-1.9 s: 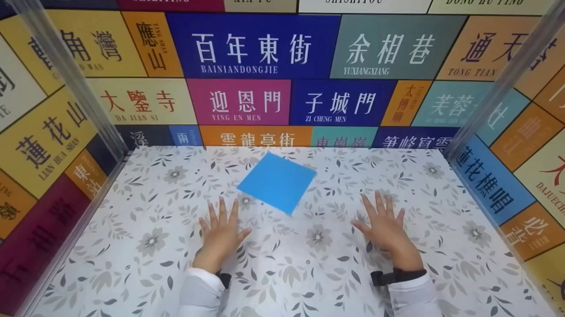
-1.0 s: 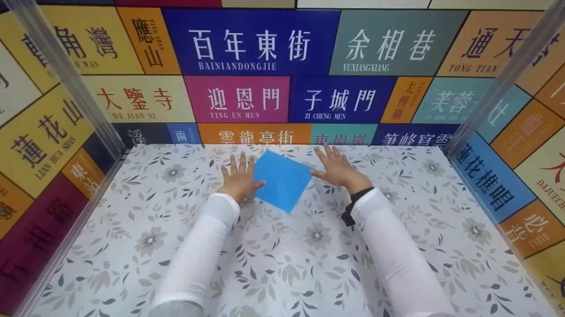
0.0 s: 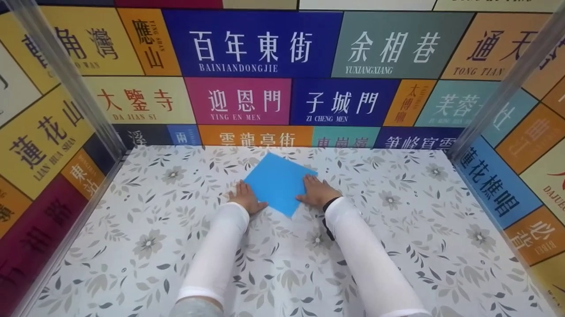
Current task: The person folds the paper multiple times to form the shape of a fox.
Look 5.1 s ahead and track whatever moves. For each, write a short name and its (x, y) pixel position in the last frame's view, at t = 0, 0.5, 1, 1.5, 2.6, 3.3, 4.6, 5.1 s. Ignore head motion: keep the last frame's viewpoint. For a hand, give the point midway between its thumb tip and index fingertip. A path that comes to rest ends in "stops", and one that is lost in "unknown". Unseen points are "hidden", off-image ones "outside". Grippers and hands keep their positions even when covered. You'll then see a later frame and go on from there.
blue origami paper: (279, 183) (288, 188) (299, 201) (305, 217) (311, 236) stops
left hand: (263, 189) (271, 192) (278, 204) (284, 220) (287, 240) (274, 241) stops
right hand: (305, 183) (314, 190) (325, 205) (332, 223) (339, 244) (341, 243) (356, 219) (353, 226)

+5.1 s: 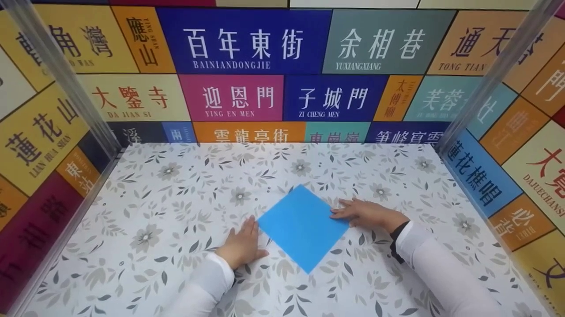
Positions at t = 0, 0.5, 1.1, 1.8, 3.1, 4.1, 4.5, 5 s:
blue origami paper: (304, 226) (301, 225) (304, 227) (302, 227) (297, 234) (288, 240) stops
right hand: (345, 217) (342, 216) (345, 212) (344, 207) (319, 203) (284, 214) stops

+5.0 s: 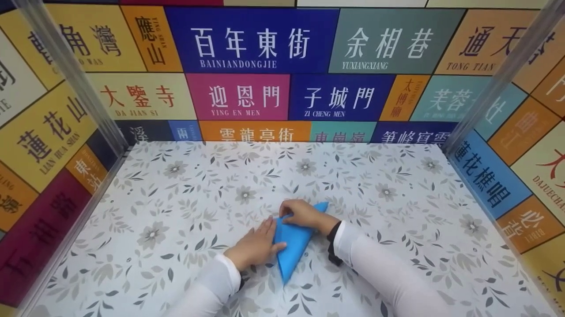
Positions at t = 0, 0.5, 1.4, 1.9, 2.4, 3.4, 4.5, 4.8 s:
left hand: (286, 229) (294, 242) unknown

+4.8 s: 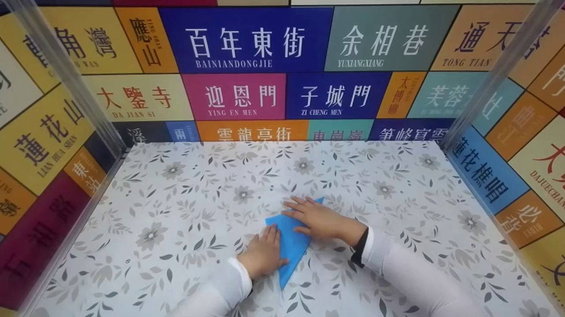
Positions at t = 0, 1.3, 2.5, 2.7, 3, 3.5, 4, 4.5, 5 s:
blue origami paper: (290, 240) (293, 233) (298, 227) (303, 218) (317, 206) (331, 199) (338, 205) (333, 207) (326, 204)
right hand: (294, 216) (321, 232) (313, 221) (320, 212) (335, 197) (341, 182) (336, 180) (329, 182) (329, 186)

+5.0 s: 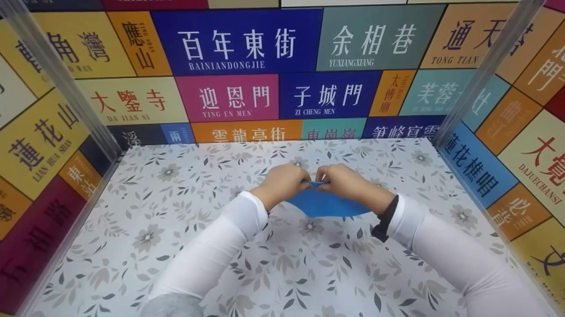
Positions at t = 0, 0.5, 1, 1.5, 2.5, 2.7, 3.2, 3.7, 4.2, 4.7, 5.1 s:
blue origami paper: (320, 201) (315, 200) (315, 200) (314, 203) (311, 193) (306, 190) (307, 189) (307, 188) (308, 191) (322, 178) (315, 181)
left hand: (316, 181) (315, 182) (317, 182) (321, 183) (292, 177) (286, 175) (278, 176) (270, 176) (265, 177) (253, 171) (285, 162)
right hand: (323, 183) (322, 184) (323, 183) (322, 185) (340, 181) (347, 178) (353, 176) (361, 176) (361, 176) (372, 172) (366, 174)

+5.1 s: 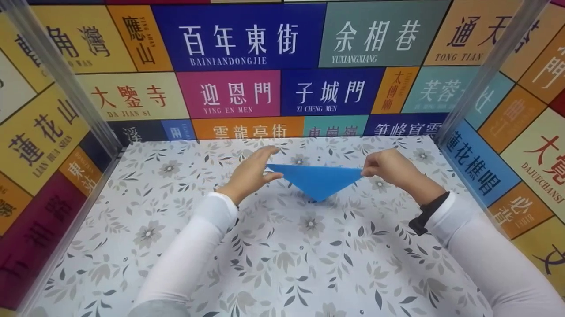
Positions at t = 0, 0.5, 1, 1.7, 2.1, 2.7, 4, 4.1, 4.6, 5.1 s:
blue origami paper: (317, 179) (316, 188) (309, 188) (308, 211) (313, 219) (311, 226) (311, 230) stops
left hand: (287, 159) (306, 181) (291, 185) (298, 200) (291, 201) (274, 211) unknown
right hand: (368, 171) (365, 174) (375, 167) (344, 184) (345, 193) (343, 201) (341, 205) (341, 205) (329, 209) (323, 222)

